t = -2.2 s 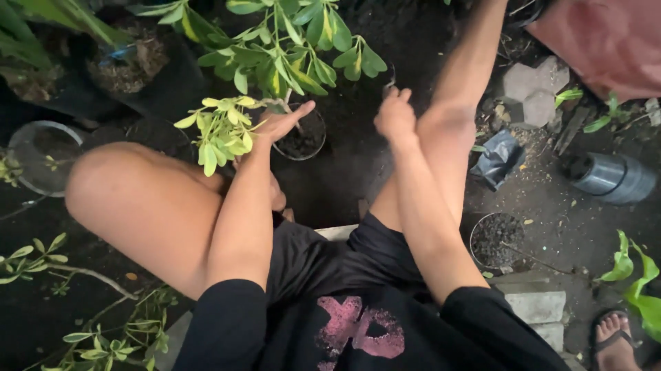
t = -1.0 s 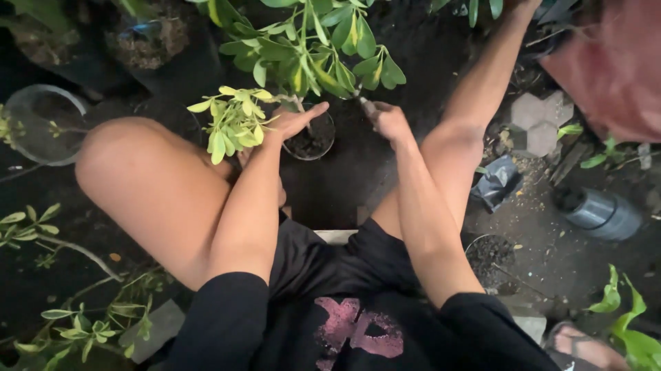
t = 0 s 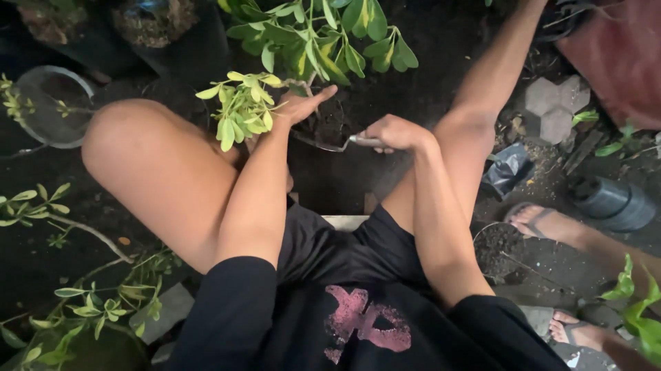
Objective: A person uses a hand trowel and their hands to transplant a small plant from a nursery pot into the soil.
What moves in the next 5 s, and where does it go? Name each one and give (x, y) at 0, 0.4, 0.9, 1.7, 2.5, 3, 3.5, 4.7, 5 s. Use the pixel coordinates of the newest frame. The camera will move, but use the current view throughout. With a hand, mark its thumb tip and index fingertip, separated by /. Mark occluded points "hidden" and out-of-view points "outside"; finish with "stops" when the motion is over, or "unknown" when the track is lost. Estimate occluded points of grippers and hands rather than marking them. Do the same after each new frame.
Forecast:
metal hand trowel: (339, 146) (329, 137) (340, 146) (353, 149) (364, 109) (362, 122) (353, 109) (356, 120) (356, 118)
right hand: (363, 133)/(364, 144) (355, 149)/(353, 138) (360, 155)/(368, 154) (365, 161)/(380, 161) (370, 143)/(372, 137) (357, 162)/(355, 159) (351, 116)/(351, 127) (364, 153)/(372, 144) (363, 151)/(371, 142)

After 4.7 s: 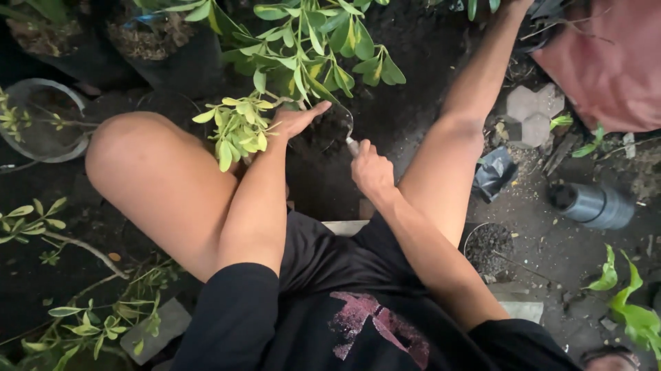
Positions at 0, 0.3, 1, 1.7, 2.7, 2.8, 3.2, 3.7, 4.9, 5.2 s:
metal hand trowel: (348, 130) (348, 128) (333, 129) (372, 134) (347, 103) (363, 106) (344, 171) (316, 168) (329, 152) (329, 154)
left hand: (328, 106)/(298, 111) (328, 105)/(297, 111) (325, 110)/(297, 110) (323, 103)/(297, 117) (320, 113)/(289, 119) (324, 112)/(294, 116) (334, 116)/(301, 117) (328, 113)/(314, 130) (274, 125)/(269, 128) (285, 128)/(278, 122)
right hand: (358, 162)/(365, 152) (356, 160)/(364, 151) (347, 156)/(353, 152) (358, 163)/(367, 157) (353, 126)/(357, 112) (366, 124)/(372, 112) (366, 179)/(370, 172) (343, 173)/(347, 177) (356, 176)/(359, 166) (351, 176)/(360, 167)

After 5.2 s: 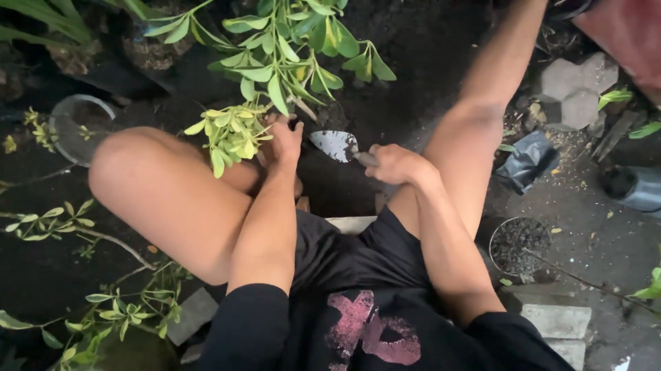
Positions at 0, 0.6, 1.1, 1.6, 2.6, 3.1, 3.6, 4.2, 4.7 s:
metal hand trowel: (344, 149) (346, 147) (409, 70) (408, 79) (362, 101) (363, 101) (346, 96) (367, 93) (368, 127)
left hand: (300, 123)/(293, 118) (293, 121)/(290, 120) (294, 121)/(276, 112) (338, 140)/(292, 113) (336, 143)/(292, 116) (341, 131)/(295, 100) (341, 141)/(299, 109) (334, 132)/(304, 103) (338, 135)/(306, 103)
right hand: (367, 172)/(377, 161) (377, 169)/(380, 159) (397, 119)/(417, 107) (394, 105)/(408, 94) (366, 121)/(364, 127) (374, 131)/(379, 118) (361, 131)/(372, 118) (380, 128)/(391, 118) (372, 152)/(373, 155)

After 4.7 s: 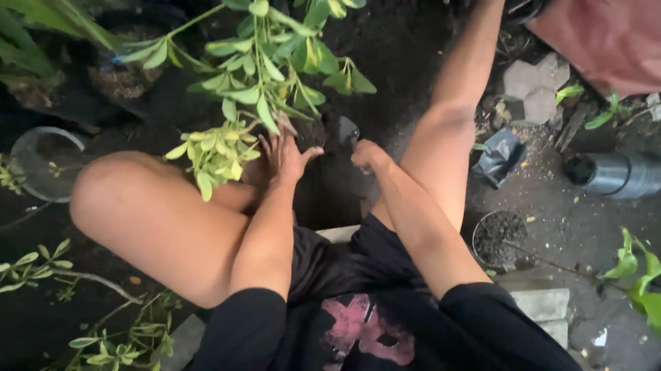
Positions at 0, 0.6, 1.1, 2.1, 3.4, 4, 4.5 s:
metal hand trowel: (350, 137) (343, 115) (353, 108) (352, 133) (322, 119) (377, 123) (341, 126)
left hand: (322, 149)/(287, 120) (310, 133)/(269, 129) (314, 160)/(270, 142) (278, 137)/(264, 133) (294, 143)/(277, 124) (315, 144)/(278, 124) (291, 132)/(272, 121)
right hand: (357, 161)/(358, 164) (351, 136)/(357, 129) (361, 131)/(369, 125) (368, 159)/(371, 145) (344, 150)/(350, 149) (363, 152)/(384, 139) (340, 146)/(348, 137)

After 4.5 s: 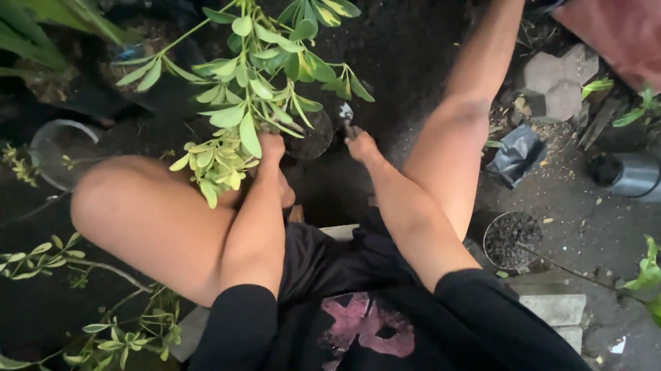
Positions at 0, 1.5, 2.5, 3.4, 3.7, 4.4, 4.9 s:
metal hand trowel: (347, 117) (310, 165) (376, 76) (323, 124) (328, 116) (330, 120) (346, 87)
left hand: (295, 123)/(277, 112) (255, 126)/(268, 119) (289, 131)/(283, 126) (287, 125)/(283, 120) (297, 119)/(297, 121) (339, 140)/(292, 112) (332, 139)/(285, 117)
right hand: (346, 138)/(354, 129) (329, 160)/(332, 169) (385, 107)/(394, 109) (333, 148)/(343, 150) (339, 152)/(349, 153) (359, 144)/(360, 130) (359, 128)/(365, 119)

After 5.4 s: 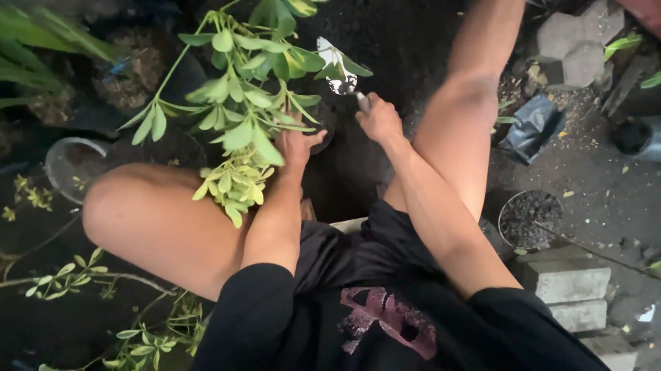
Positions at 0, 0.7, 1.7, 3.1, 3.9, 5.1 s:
metal hand trowel: (343, 76) (320, 103) (355, 52) (362, 45) (354, 82) (367, 84)
left hand: (331, 133)/(301, 106) (331, 139)/(284, 116) (330, 118)/(283, 107) (319, 111)/(294, 107) (324, 120)/(272, 121) (319, 123)/(273, 111)
right hand: (359, 114)/(367, 103) (350, 123)/(351, 111) (360, 99)/(373, 88) (361, 94)/(376, 83) (374, 110)/(384, 96) (378, 108)/(393, 98)

